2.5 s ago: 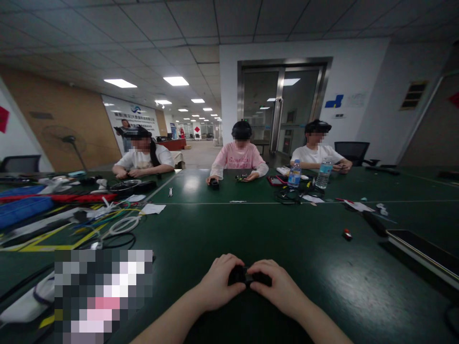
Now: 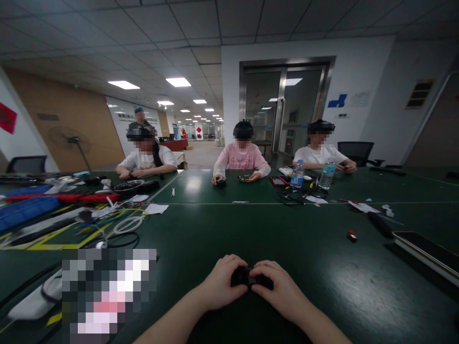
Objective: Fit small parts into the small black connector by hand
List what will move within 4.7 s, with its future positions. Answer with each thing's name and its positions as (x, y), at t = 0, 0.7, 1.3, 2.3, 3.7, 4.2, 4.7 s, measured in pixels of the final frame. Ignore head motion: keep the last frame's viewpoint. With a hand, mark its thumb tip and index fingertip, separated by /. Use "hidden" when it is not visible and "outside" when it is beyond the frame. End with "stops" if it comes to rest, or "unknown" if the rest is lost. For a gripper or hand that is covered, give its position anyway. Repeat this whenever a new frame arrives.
small gray metal part: (252, 280) (253, 275) (266, 257) (284, 243) (265, 256) (252, 279) (252, 277)
right hand: (255, 287)/(249, 278) (258, 283)/(250, 274) (268, 263)/(265, 250) (285, 246)/(283, 237) (267, 262)/(262, 251) (256, 289)/(248, 279) (258, 282)/(250, 274)

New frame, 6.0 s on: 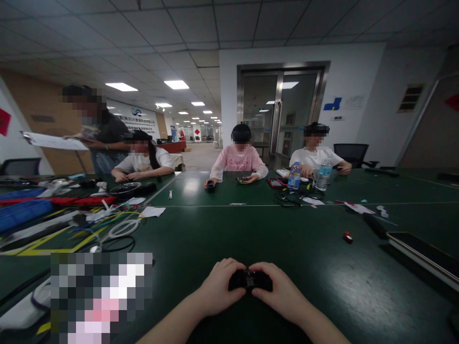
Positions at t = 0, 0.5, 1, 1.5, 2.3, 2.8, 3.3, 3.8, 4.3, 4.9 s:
left hand: (241, 293)/(247, 273) (241, 295)/(247, 269) (242, 293)/(247, 273) (242, 293)/(247, 273) (242, 294)/(247, 274) (242, 294)/(246, 273) (241, 294)/(246, 273) (241, 288)/(245, 268) (242, 287)/(244, 261) (243, 292)/(246, 268)
right hand: (257, 293)/(249, 272) (258, 292)/(249, 272) (258, 291)/(249, 273) (258, 291)/(249, 273) (258, 291)/(249, 273) (258, 291)/(249, 273) (258, 292)/(249, 273) (257, 287)/(249, 271) (255, 283)/(249, 270) (254, 287)/(248, 274)

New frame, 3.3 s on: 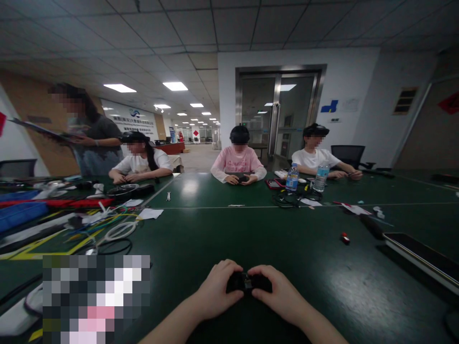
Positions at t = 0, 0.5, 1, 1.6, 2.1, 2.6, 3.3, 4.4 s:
left hand: (239, 297)/(244, 275) (239, 291)/(244, 270) (240, 290)/(243, 263) (241, 294)/(244, 270) stops
right hand: (256, 294)/(247, 275) (255, 289)/(247, 273) stops

